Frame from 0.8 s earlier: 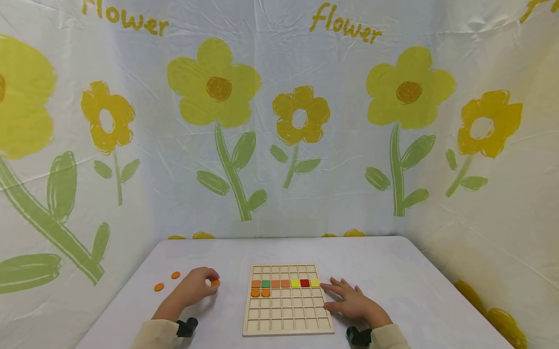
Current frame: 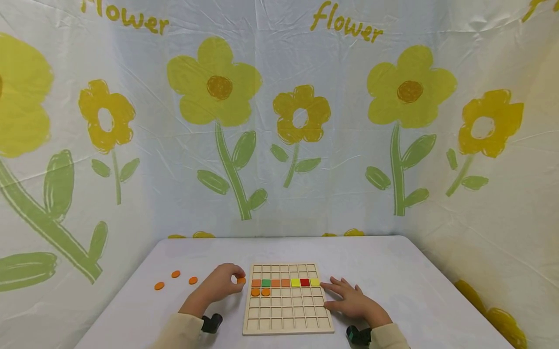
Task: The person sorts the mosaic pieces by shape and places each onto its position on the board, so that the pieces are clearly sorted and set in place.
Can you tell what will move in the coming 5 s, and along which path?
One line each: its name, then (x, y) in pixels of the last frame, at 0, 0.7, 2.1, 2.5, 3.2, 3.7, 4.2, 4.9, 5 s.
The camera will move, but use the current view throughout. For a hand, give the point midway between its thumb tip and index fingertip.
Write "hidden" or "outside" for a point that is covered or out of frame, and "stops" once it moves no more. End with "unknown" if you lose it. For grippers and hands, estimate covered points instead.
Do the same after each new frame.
orange round mosaic piece: (241, 281) (257, 285) (275, 289) stops
left hand: (244, 285) (261, 289) (278, 293) (279, 292) (275, 291) (264, 288) (245, 285) (218, 283) (216, 284)

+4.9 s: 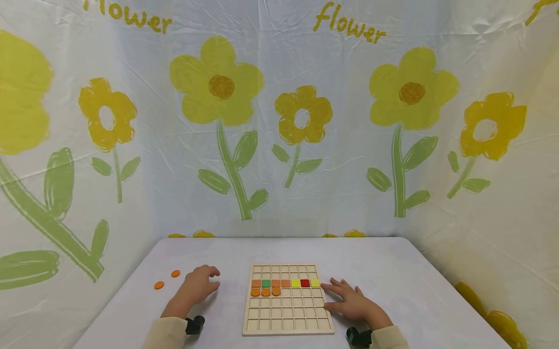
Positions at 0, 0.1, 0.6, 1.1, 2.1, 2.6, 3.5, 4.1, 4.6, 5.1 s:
orange round mosaic piece: (193, 280) (193, 280) (193, 280) (193, 280) (194, 281) (194, 283) (212, 277) (231, 279) (243, 285) (254, 288)
left hand: (219, 283) (216, 283) (206, 284) (198, 284) (195, 286) (194, 287) (213, 283) (233, 284) (246, 288) (258, 293)

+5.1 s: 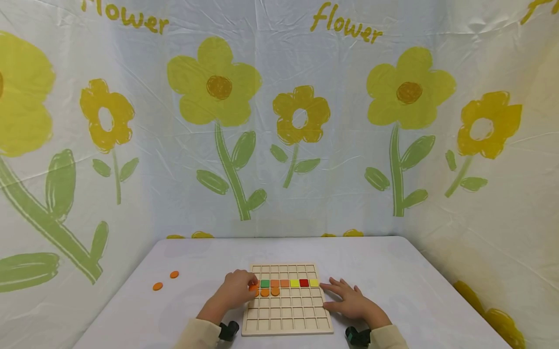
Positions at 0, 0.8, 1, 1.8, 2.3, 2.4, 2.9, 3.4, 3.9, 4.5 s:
orange round mosaic piece: (253, 288) (266, 291) (268, 292) (271, 292) (274, 292) (275, 291) (281, 288) (286, 289) stops
left hand: (257, 292) (272, 297) (273, 299) (275, 298) (279, 298) (279, 297) (284, 295) (287, 296) (289, 296) (283, 291)

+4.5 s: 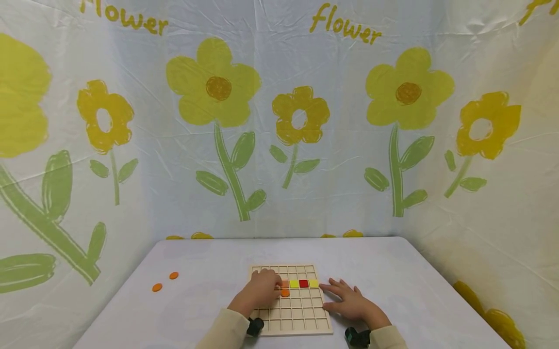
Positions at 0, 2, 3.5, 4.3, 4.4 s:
left hand: (282, 292) (217, 284) (166, 290) (156, 291) (156, 291)

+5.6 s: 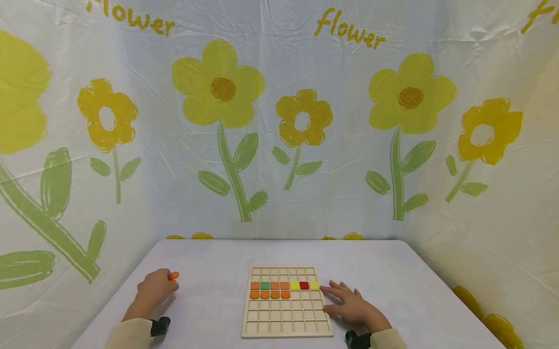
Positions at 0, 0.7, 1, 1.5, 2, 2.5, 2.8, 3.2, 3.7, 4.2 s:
orange round mosaic piece: (171, 277) (194, 280) (203, 278) (218, 279) (236, 285) (249, 287) (256, 287) (268, 289) (278, 291) (286, 291)
left hand: (172, 287) (196, 283) (205, 282) (220, 283) (239, 288) (253, 291) (262, 291) (272, 293) (282, 296) (289, 295)

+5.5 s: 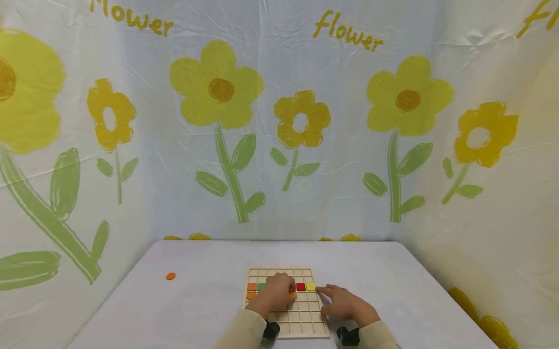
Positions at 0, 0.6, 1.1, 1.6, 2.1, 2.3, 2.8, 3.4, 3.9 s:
left hand: (295, 297) (296, 299) (293, 296) (282, 295) (263, 287) (255, 284) (232, 283) (208, 285) (194, 286)

